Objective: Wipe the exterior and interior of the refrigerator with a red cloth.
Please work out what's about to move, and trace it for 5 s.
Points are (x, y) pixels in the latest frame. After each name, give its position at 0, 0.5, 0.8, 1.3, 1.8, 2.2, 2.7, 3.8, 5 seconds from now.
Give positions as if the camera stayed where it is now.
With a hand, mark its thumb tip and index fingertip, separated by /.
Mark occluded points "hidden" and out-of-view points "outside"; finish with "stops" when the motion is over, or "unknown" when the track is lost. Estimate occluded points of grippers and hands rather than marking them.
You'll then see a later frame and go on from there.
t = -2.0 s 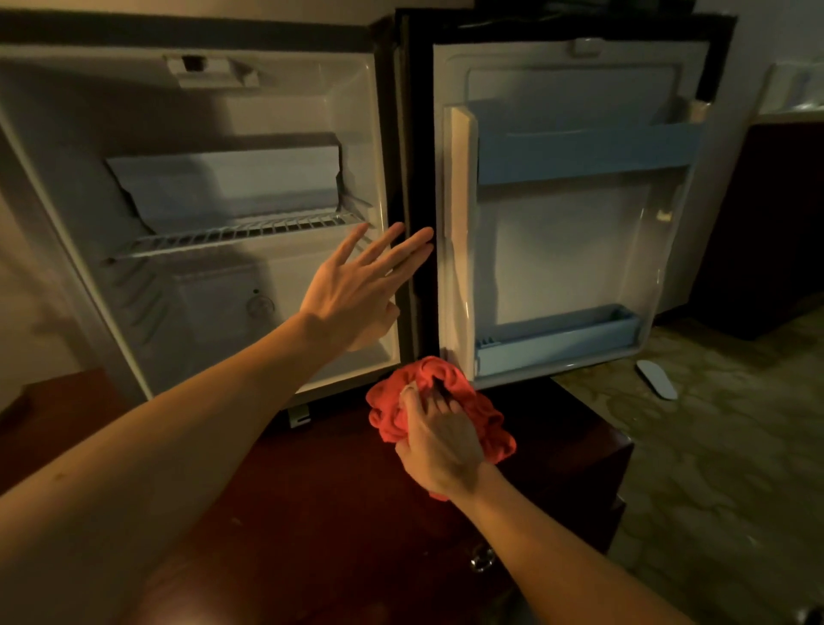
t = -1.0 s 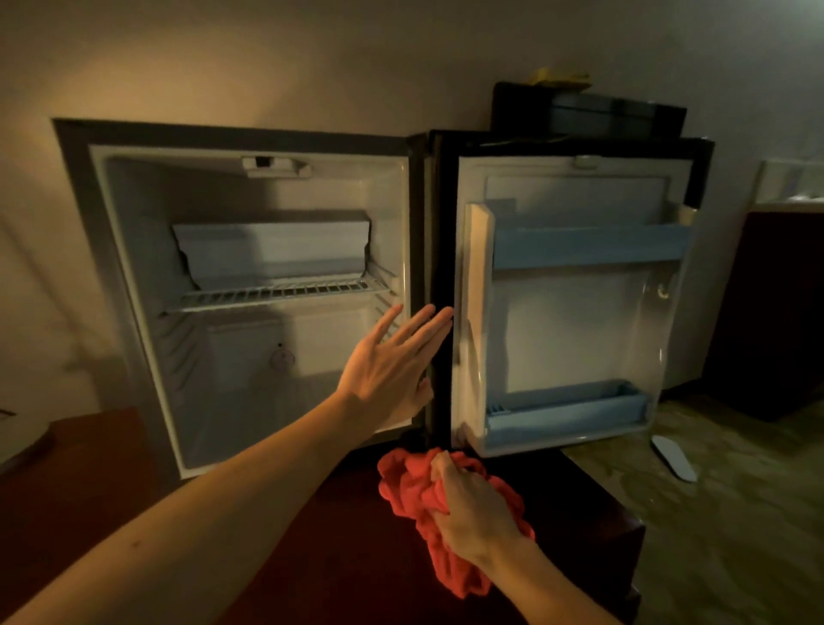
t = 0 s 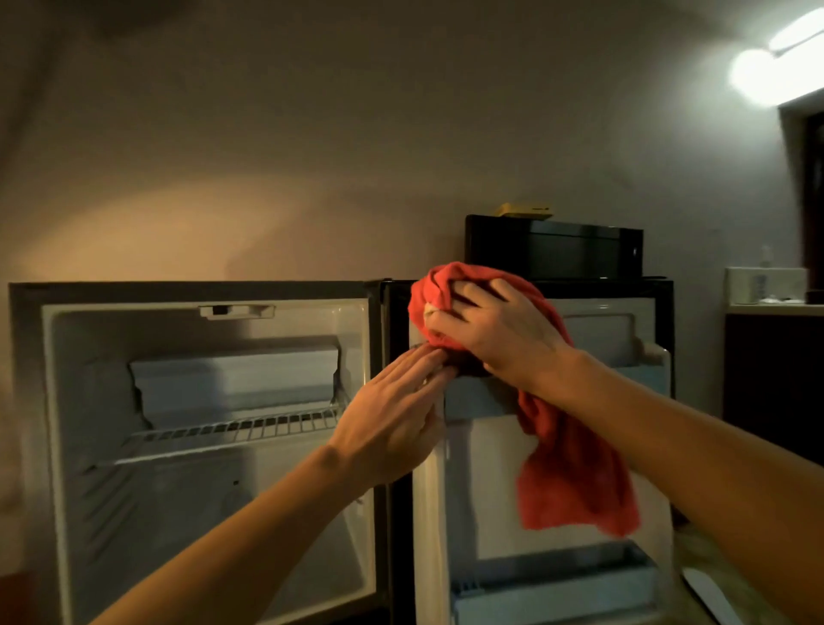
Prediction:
red cloth: (541, 399) (588, 405) (550, 419) (613, 424) (679, 460) (648, 422) (751, 444) outside outside
mini fridge door: (534, 451) (532, 452) (537, 460) (545, 467) (543, 470) (544, 463) (546, 469) (560, 485) (558, 482)
left hand: (437, 404)/(457, 365) (462, 416)/(459, 376) (459, 423)/(453, 380) (457, 424)/(449, 381) (459, 420)/(448, 385) (519, 409)/(504, 393) (520, 419)/(499, 385) (601, 390)/(598, 393) (598, 390)/(593, 389)
right hand: (478, 346)/(437, 313) (542, 369)/(499, 319) (501, 350)/(467, 300) (550, 356)/(508, 311) (630, 375)/(612, 303) (585, 370)/(551, 297) (698, 362)/(654, 297) (760, 374)/(741, 296) (718, 519)/(715, 501)

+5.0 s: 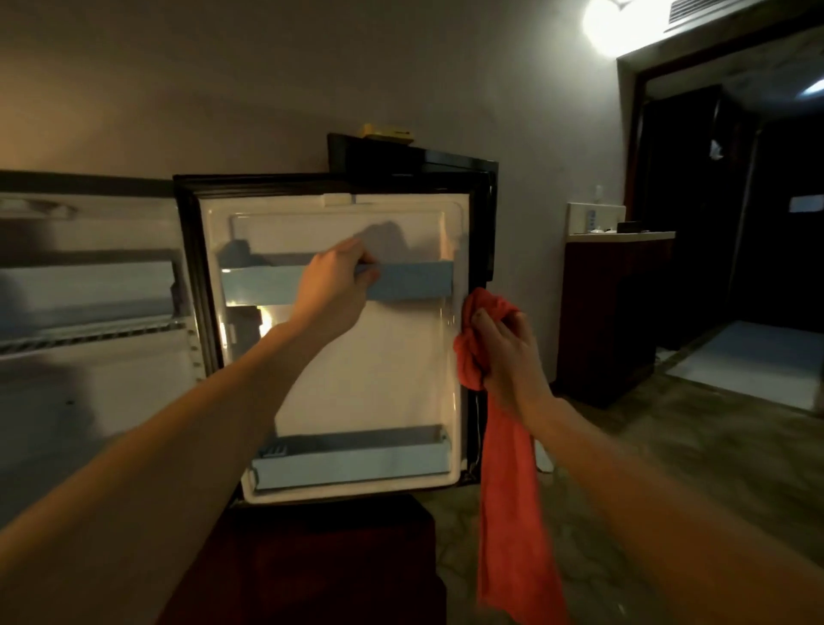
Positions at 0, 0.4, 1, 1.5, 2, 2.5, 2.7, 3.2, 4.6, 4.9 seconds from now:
red cloth: (505, 445) (497, 478) (488, 524) (475, 530) (477, 536) (452, 557) (451, 548) (436, 560) (333, 507) (360, 504)
mini fridge door: (348, 341) (348, 336) (340, 337) (342, 336) (342, 334) (343, 323) stops
left hand: (374, 266)/(371, 266) (377, 267)/(372, 268) (377, 266)/(372, 267) (377, 269)/(372, 270) (370, 284)/(374, 259) (259, 417)/(294, 392) (260, 413)/(293, 397) (274, 416)/(270, 422) (256, 421)/(263, 429) (248, 427)/(263, 429)

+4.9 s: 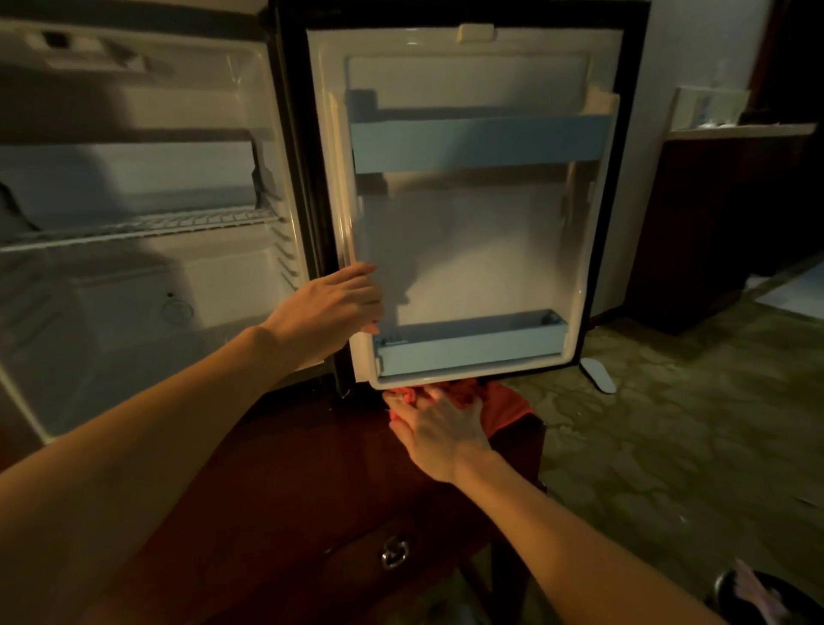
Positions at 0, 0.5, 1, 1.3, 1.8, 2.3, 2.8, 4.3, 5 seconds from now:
red cloth: (470, 405) (502, 414) (482, 418) (500, 414) (507, 413) (511, 409) (477, 387) (301, 407) (228, 461)
mini fridge door: (463, 209) (464, 207) (466, 209) (468, 210) (468, 211) (467, 209) (455, 200) (367, 207) (367, 207)
left hand: (357, 320)/(373, 323) (360, 318)/(373, 323) (363, 321)/(367, 325) (351, 324)/(364, 329) (352, 330)/(367, 330) (380, 321)/(377, 326) (387, 333)/(382, 324) (221, 373)/(231, 353) (176, 447)/(171, 407)
right hand: (394, 416)/(386, 388) (436, 425)/(406, 379) (371, 429)/(365, 397) (419, 420)/(407, 394) (425, 421)/(413, 392) (492, 410)/(475, 387) (458, 398)/(441, 381) (315, 378)/(299, 356) (225, 464)/(219, 408)

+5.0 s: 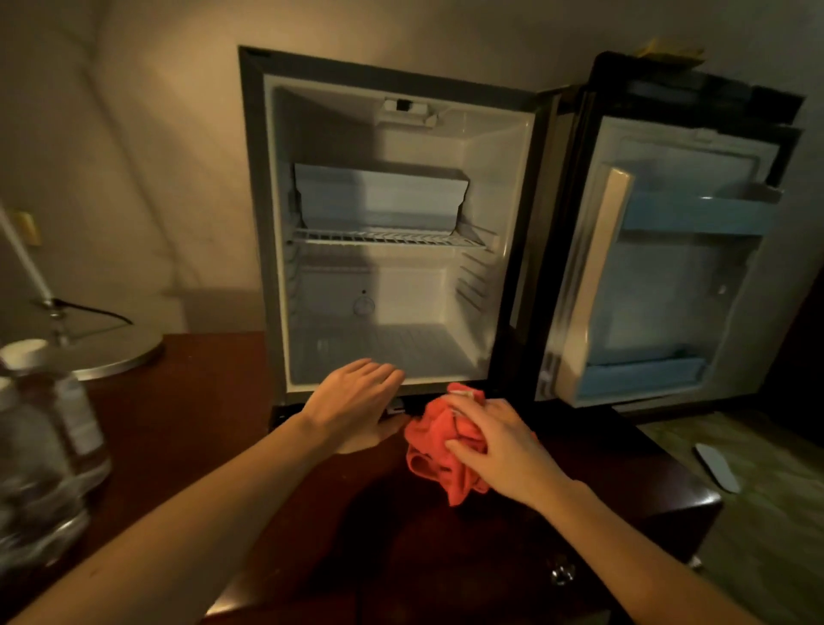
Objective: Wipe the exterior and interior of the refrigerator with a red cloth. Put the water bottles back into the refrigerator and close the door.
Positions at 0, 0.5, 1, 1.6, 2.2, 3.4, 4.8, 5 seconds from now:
red cloth: (444, 442) (418, 445) (353, 450) (211, 511) (138, 506) (144, 468) stops
clear water bottle with white cap: hidden outside outside outside outside outside (358, 321) (348, 311)
clear water bottle with white cap: (26, 477) (26, 477) (26, 477) (26, 477) (26, 477) (21, 463) (409, 318) (391, 309)
left hand: (409, 419)/(399, 386) (350, 467)/(337, 442) (255, 502)/(239, 488) (138, 547)/(135, 512) outside outside (379, 319)/(353, 288) (369, 308)/(346, 280)
right hand: (447, 444)/(443, 396) (409, 493)/(417, 417) (338, 497)/(347, 435) (165, 580)/(185, 504) (134, 558)/(121, 469) outside/(21, 424) (397, 330)/(417, 299) (376, 317)/(393, 294)

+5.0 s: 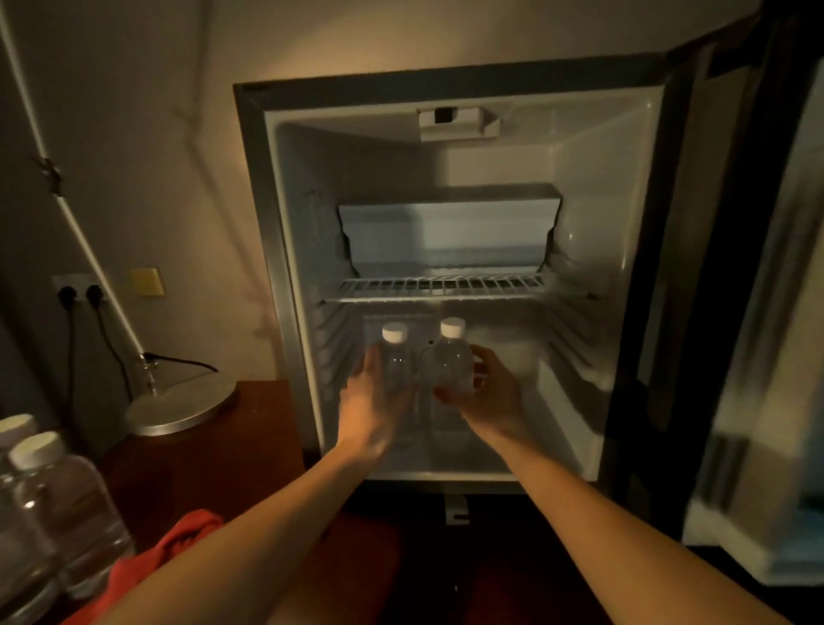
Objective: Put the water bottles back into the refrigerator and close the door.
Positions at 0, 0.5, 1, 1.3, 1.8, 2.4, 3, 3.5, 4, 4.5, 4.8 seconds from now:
clear water bottle with white cap: (397, 380) (390, 347) stops
clear water bottle with white cap: (452, 376) (427, 344) stops
clear water bottle with white cap: outside outside outside outside outside outside outside outside (350, 423) (389, 374) (385, 369)
clear water bottle with white cap: outside outside outside outside outside outside outside (76, 563) (425, 410) (433, 371) (424, 366)
left hand: (419, 379)/(392, 342) (408, 350)/(378, 317) (398, 391)/(371, 360) (342, 494)/(321, 433) outside outside outside outside (376, 465)/(341, 428) (414, 393)/(388, 383) (407, 390)/(382, 377)
right hand: (431, 388)/(456, 355) (410, 356)/(429, 334) (419, 399)/(429, 370) (357, 490)/(380, 417) outside/(21, 603) outside outside outside/(90, 557) (396, 435)/(434, 408) (409, 392)/(434, 379) (406, 386)/(416, 359)

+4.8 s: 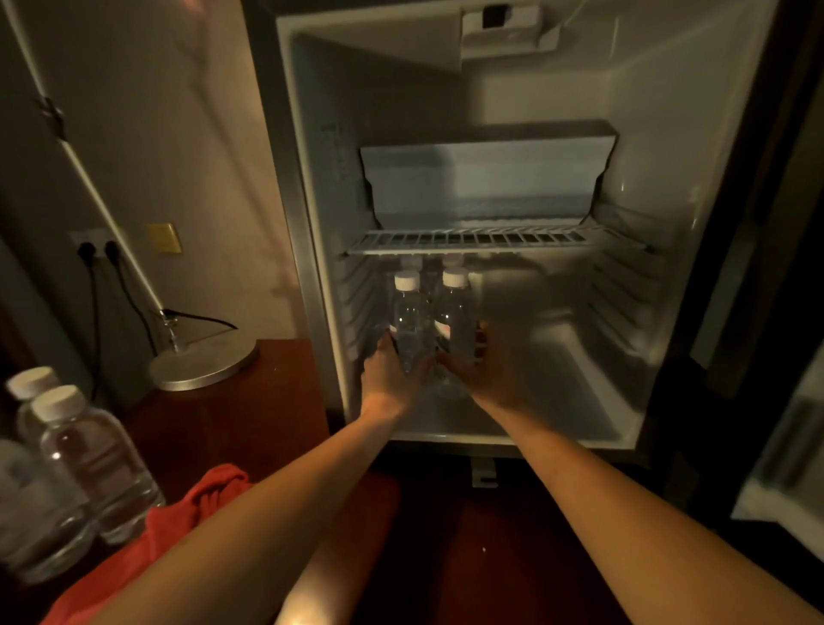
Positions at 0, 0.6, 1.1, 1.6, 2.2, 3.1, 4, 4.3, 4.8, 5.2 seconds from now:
clear water bottle with white cap: (28, 513) (28, 513) (28, 513) (28, 513) (4, 497) (151, 450) (508, 332) (512, 310) (515, 304) (517, 314)
clear water bottle with white cap: (100, 464) (100, 464) (100, 464) (100, 464) (88, 469) (262, 438) (572, 326) (559, 307) (557, 301) (561, 313)
left hand: (434, 351)/(406, 337) (417, 386)/(399, 371) (218, 524)/(201, 467) outside (40, 512)/outside (187, 476)/(133, 448) (530, 349)/(504, 337) (528, 335)/(502, 312) (532, 338)/(503, 315) (524, 395)/(509, 367)
right hand: (433, 348)/(444, 318) (440, 391)/(452, 362) (270, 520)/(298, 419) (61, 583)/(119, 462) (45, 504)/(100, 458) (222, 478)/(284, 415) (542, 337)/(566, 337) (535, 327)/(555, 307) (538, 327)/(545, 312) (525, 379)/(529, 374)

